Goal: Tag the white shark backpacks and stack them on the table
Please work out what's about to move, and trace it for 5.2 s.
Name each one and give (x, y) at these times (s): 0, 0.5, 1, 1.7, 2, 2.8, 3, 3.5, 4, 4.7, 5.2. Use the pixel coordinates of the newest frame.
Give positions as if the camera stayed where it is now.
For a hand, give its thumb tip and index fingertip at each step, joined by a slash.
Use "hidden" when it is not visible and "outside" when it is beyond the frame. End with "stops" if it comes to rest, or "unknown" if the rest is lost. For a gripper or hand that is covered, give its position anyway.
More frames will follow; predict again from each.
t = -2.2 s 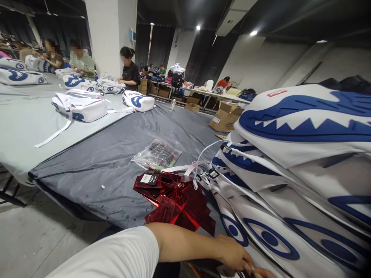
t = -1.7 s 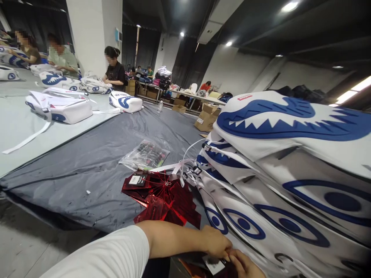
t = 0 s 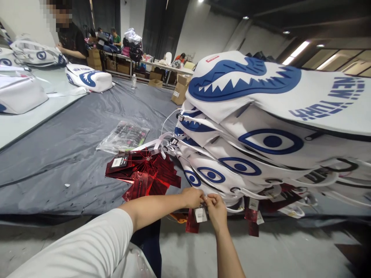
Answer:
red and black hang tag set: (198, 217) (195, 212) (190, 211) (190, 212) (190, 211) (200, 215) stops
red and black hang tag set: hidden hidden hidden hidden hidden (165, 165) (171, 169) (189, 198) (205, 202) (214, 209) (224, 198)
left hand: (204, 201)/(201, 199) (202, 200)/(200, 197) (200, 198)/(198, 198) (200, 198)/(199, 197) (199, 196)/(199, 196) (147, 149)/(143, 142) (170, 162)/(165, 149) (199, 184)/(201, 186) (221, 188)/(223, 192) (221, 197)/(223, 187) (226, 193)/(230, 195)
right hand: (203, 195)/(209, 197) (204, 195)/(207, 197) (204, 194)/(206, 197) (204, 195)/(207, 197) (204, 194)/(205, 195) (172, 174)/(168, 173) (185, 179)/(180, 179) (226, 188)/(234, 188) (238, 194)/(238, 191) (262, 194)/(258, 196) (248, 192)/(243, 190)

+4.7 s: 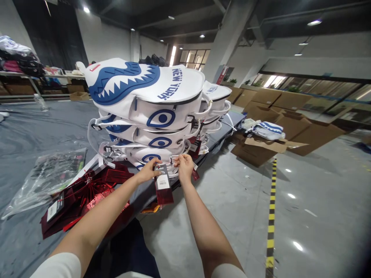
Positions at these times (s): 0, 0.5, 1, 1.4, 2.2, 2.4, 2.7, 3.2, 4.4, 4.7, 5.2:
red and black hang tag set: (163, 184) (164, 172) (162, 176) (163, 178) (164, 180) (163, 180) (163, 177) (164, 176) (163, 175) (164, 176) (167, 175)
left hand: (163, 172)/(162, 163) (164, 167)/(167, 167) (167, 167)/(167, 169) (167, 169)/(167, 169) (166, 170)/(166, 170) (166, 171)/(166, 170) (165, 170)/(165, 168) (164, 168)/(165, 168) stops
right hand: (179, 154)/(180, 156) (172, 158)/(172, 158) (168, 163)/(171, 165) (170, 167)/(171, 169) (168, 167)/(167, 169) (169, 167)/(167, 169) (168, 166)/(167, 169) (168, 164)/(168, 167) stops

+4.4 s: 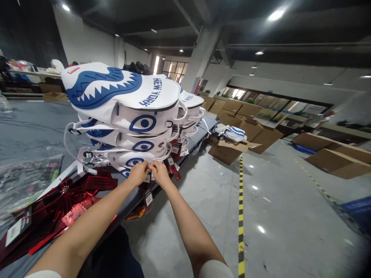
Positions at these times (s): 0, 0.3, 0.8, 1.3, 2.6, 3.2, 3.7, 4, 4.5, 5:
red and black hang tag set: hidden hidden hidden hidden (104, 178) (122, 192) (145, 172) (158, 166) (159, 167) (154, 167)
left hand: (149, 169)/(149, 169) (149, 170)/(149, 168) (151, 168)/(150, 167) (150, 169)/(150, 169) (60, 180)/(43, 177) (135, 166)/(136, 167) (151, 153)/(154, 153) (162, 150)/(164, 151) (161, 155)/(163, 156) (151, 156)/(155, 155)
right hand: (152, 167)/(151, 169) (153, 167)/(152, 169) (153, 166)/(154, 169) (151, 166)/(153, 169) (114, 175)/(112, 178) (153, 157)/(151, 152) (167, 149)/(166, 145) (165, 147)/(166, 146) (170, 144)/(170, 146) (168, 145)/(166, 147)

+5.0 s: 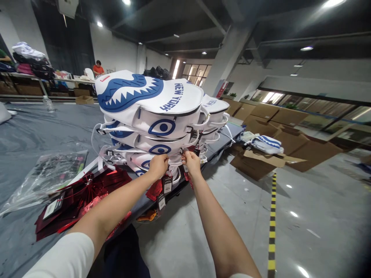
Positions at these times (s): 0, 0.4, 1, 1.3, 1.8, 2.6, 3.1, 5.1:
left hand: (167, 160)/(170, 159) (176, 156)/(179, 156) (168, 154)/(169, 153) (171, 156)/(172, 157) (173, 156)/(175, 157) stops
right hand: (185, 151)/(183, 152) (184, 150)/(184, 151) (184, 147)/(184, 149) (180, 150)/(181, 152) (180, 153)/(181, 156) (179, 153)/(182, 157) (176, 156)/(180, 159) unknown

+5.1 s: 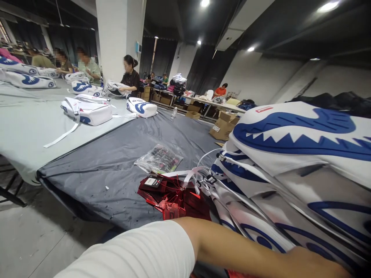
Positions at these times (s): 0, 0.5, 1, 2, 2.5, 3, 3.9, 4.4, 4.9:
red and black hang tag set: hidden hidden hidden hidden hidden hidden (189, 197) (219, 240) (263, 261)

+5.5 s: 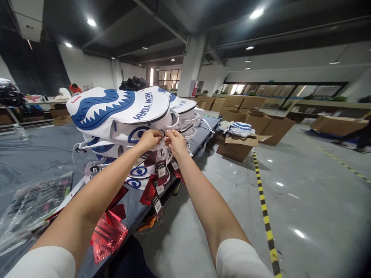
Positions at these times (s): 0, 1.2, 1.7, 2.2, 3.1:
left hand: (161, 137)/(164, 138) (152, 138)/(150, 140) (159, 139)/(159, 139) (157, 142)/(159, 143) (159, 143)/(154, 143)
right hand: (166, 130)/(168, 132) (164, 132)/(162, 134) (165, 134)/(164, 134) (161, 139)/(164, 141) (158, 139)/(159, 141)

